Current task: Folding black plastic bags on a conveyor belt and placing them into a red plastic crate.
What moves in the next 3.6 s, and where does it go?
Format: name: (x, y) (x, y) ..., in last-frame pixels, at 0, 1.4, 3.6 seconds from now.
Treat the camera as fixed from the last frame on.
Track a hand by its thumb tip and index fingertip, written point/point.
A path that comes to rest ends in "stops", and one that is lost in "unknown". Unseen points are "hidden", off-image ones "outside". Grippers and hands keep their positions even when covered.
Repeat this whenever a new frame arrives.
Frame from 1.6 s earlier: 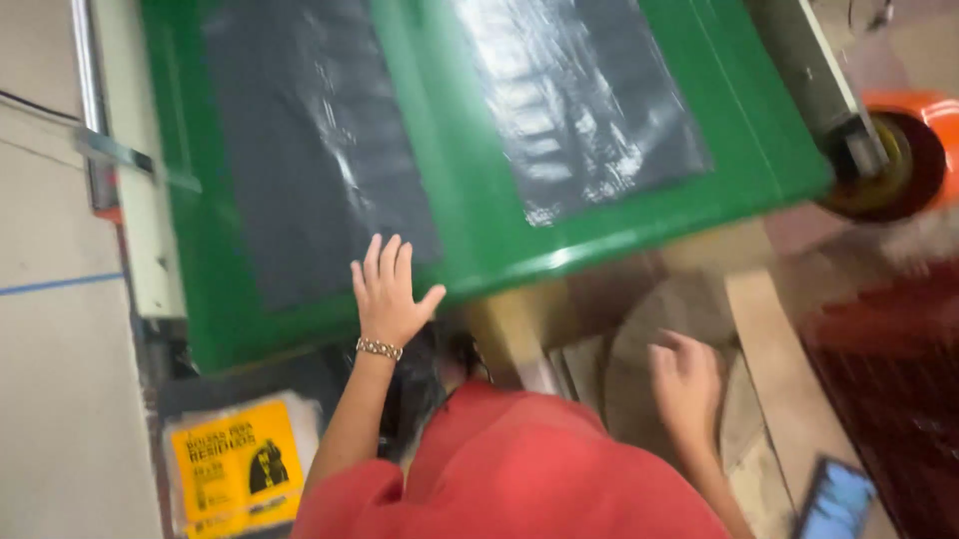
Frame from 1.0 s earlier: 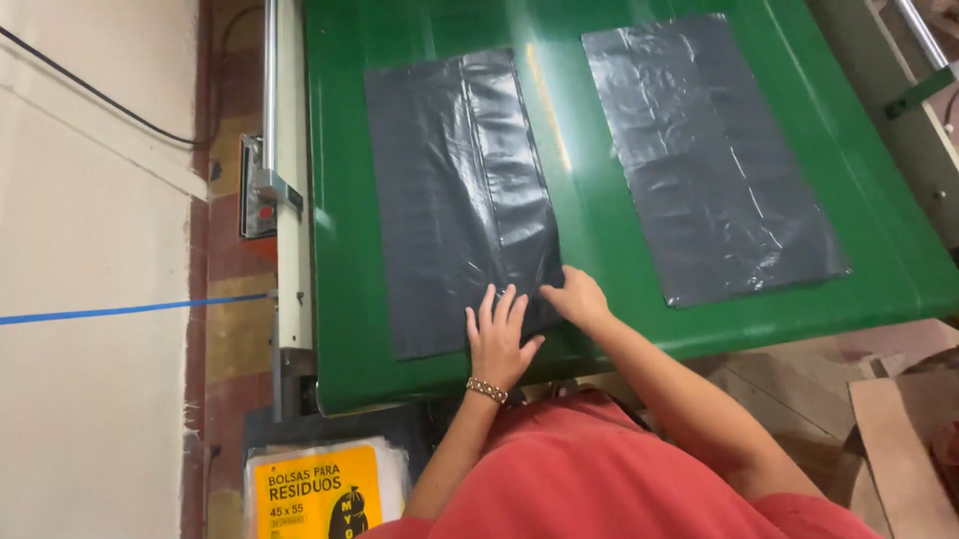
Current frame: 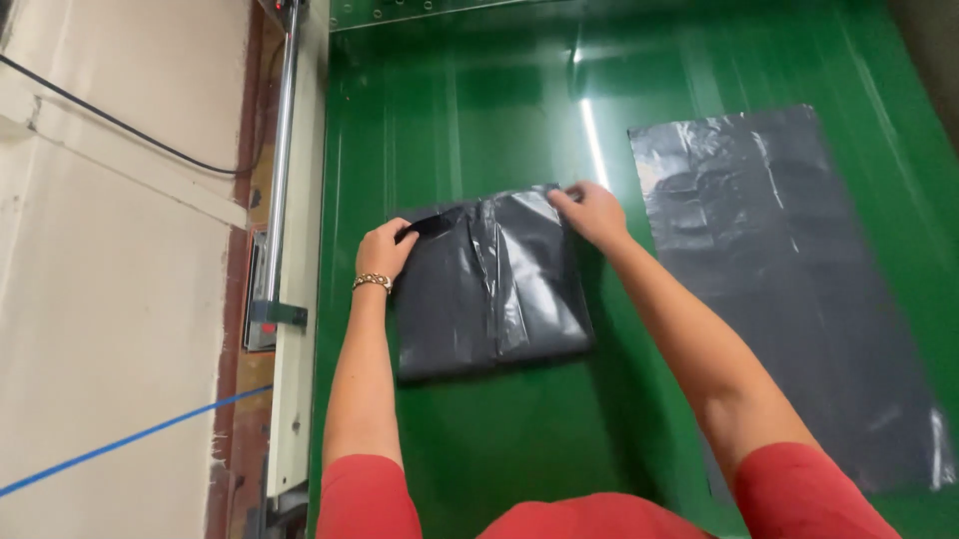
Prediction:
black plastic bag: (491, 284) (512, 370) (517, 338)
left hand: (417, 235)/(413, 229) (495, 356)/(500, 372) (390, 320)/(361, 313)
right hand: (549, 195)/(564, 192) (517, 411)/(500, 395) (870, 409)/(920, 438)

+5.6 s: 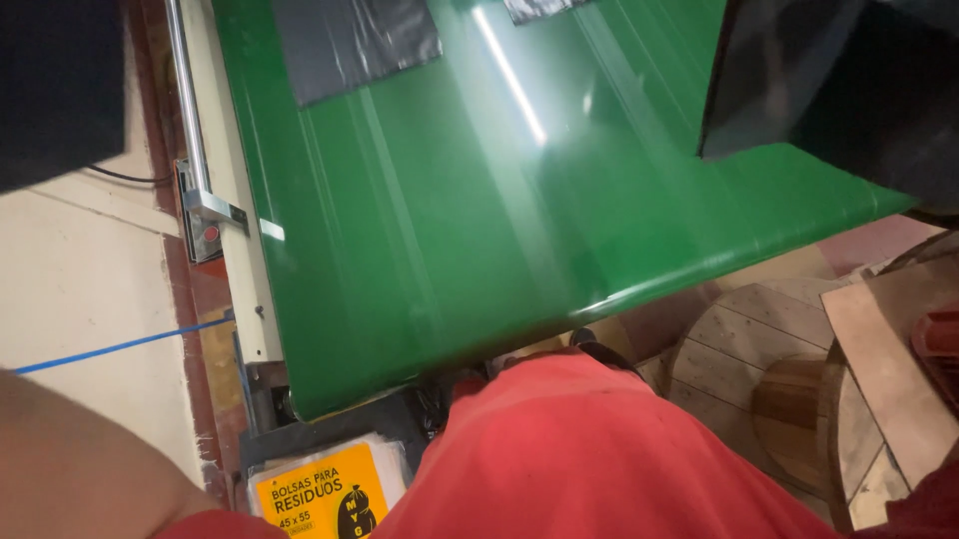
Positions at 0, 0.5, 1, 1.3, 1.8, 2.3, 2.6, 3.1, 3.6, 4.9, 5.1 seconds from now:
black plastic bag: hidden (410, 230) (425, 278) (412, 265) stops
black plastic bag: hidden (836, 26) (706, 5) outside (601, 226) (595, 196) (582, 155) (577, 151) (579, 151) (588, 177) (592, 173)

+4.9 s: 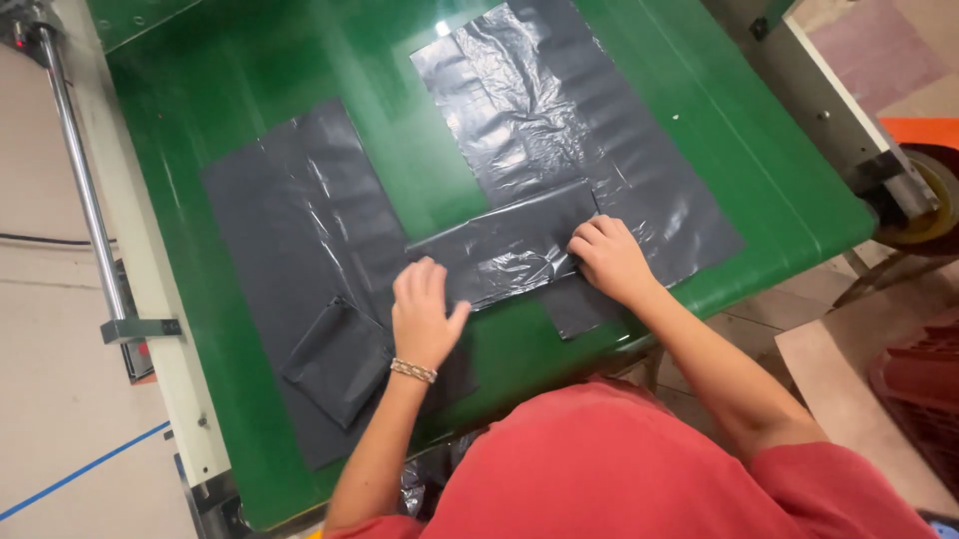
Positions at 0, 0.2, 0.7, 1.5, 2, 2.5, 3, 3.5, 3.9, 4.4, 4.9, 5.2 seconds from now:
black plastic bag: (505, 247) (509, 243) (542, 267) (538, 233) (338, 352) (353, 354) stops
black plastic bag: (569, 150) (569, 150) (569, 150) (569, 150) (569, 150) (569, 150) (548, 158) (557, 140) (582, 208) (551, 199) (552, 203) (565, 212)
left hand: (459, 300)/(439, 268) (471, 300)/(458, 300) (521, 242)/(528, 272) (515, 261)/(503, 258) (312, 325)/(293, 321) (337, 327)/(313, 306) (600, 344)/(578, 294) (570, 304)/(567, 289) (532, 305)/(527, 299) (458, 160)/(448, 163) (515, 177)/(530, 172) (441, 210)/(486, 192)
right hand: (579, 253)/(578, 251) (554, 272)/(537, 250) (555, 315)/(536, 308) (588, 253)/(608, 207) (365, 358)/(371, 342) (459, 319)/(464, 289) (684, 231)/(719, 228) (700, 186)/(711, 149) (754, 264)/(706, 237) (597, 104)/(603, 87) (566, 108)/(567, 93) (636, 180)/(632, 179)

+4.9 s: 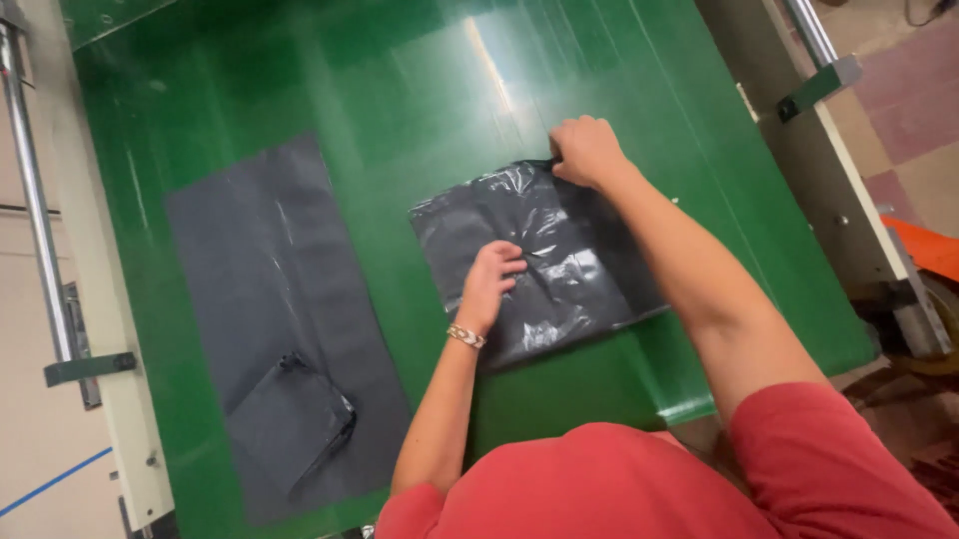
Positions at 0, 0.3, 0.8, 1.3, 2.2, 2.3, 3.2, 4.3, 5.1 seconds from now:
black plastic bag: (536, 262) (541, 293) (551, 302) (566, 312) (609, 287) (606, 310) (312, 389) (521, 356) (522, 351)
left hand: (489, 254)/(509, 243) (405, 281)/(456, 266) (504, 379)/(489, 355) (566, 333)/(559, 337) (578, 259)/(562, 256) (581, 281)/(570, 283) (291, 369)/(274, 358) (363, 486)/(351, 459) (353, 457)/(342, 450)
right hand: (561, 167)/(564, 149) (618, 281)/(613, 282) (626, 327)/(612, 315) (566, 372)/(550, 357) (642, 309)/(672, 279) (627, 301)/(652, 250) (313, 387)/(315, 368) (518, 367)/(538, 345) (387, 429)/(344, 422)

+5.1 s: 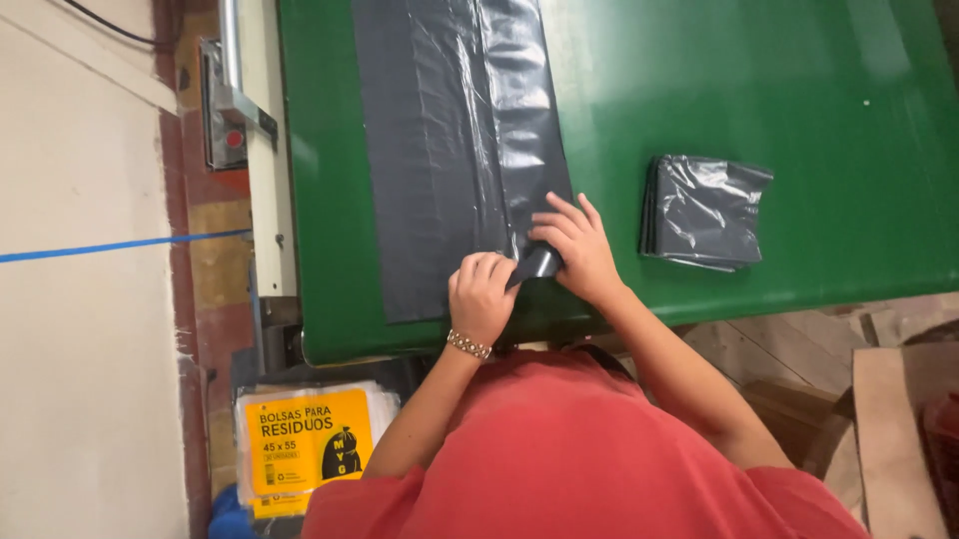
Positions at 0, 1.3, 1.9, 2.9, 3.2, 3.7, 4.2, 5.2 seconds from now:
black plastic bag: (462, 135) (472, 146) (463, 141) (487, 182) (491, 181) (528, 173) (567, 193) (718, 200)
left hand: (519, 275)/(511, 265) (384, 61)/(375, 60) (389, 79)/(416, 96) (460, 251)/(448, 244) (457, 135)/(468, 168) (492, 151)/(485, 141) (253, 114)/(198, 101) (428, 129)/(417, 119)
right hand: (556, 256)/(531, 230) (506, 43)/(511, 2) (502, 51)/(499, 29) (476, 242)/(463, 231) (524, 200)/(514, 192) (542, 169)/(569, 131) (593, 175)/(599, 174) (768, 186)/(780, 178)

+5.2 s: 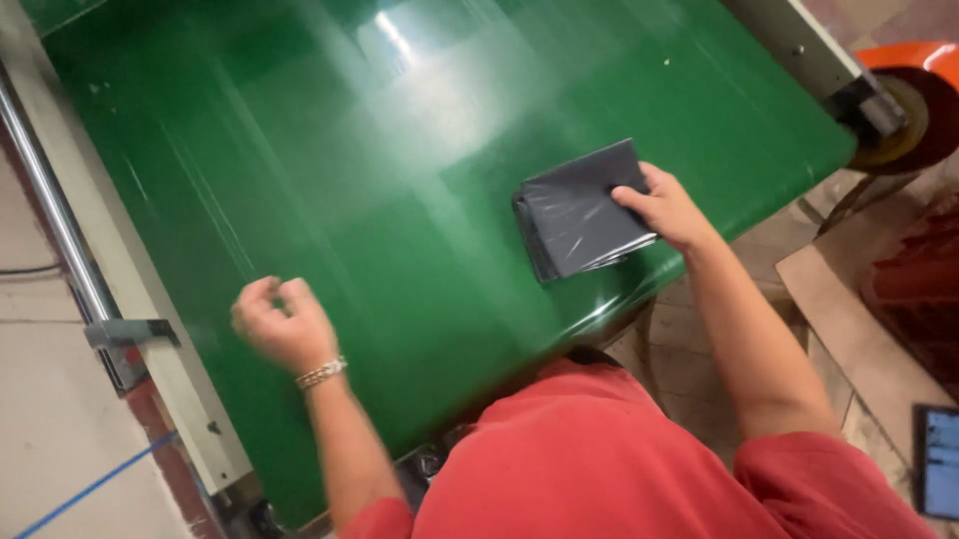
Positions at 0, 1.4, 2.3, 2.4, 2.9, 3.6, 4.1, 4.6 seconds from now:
black plastic bag: (584, 211) (568, 236) (743, 354) (765, 384) outside outside outside outside
left hand: (291, 285)/(275, 284) (599, 213)/(561, 185) unknown
right hand: (611, 190)/(617, 178) (608, 224)/(614, 202) (754, 386)/(775, 345) (799, 427)/(815, 388) outside outside outside (953, 525)/outside

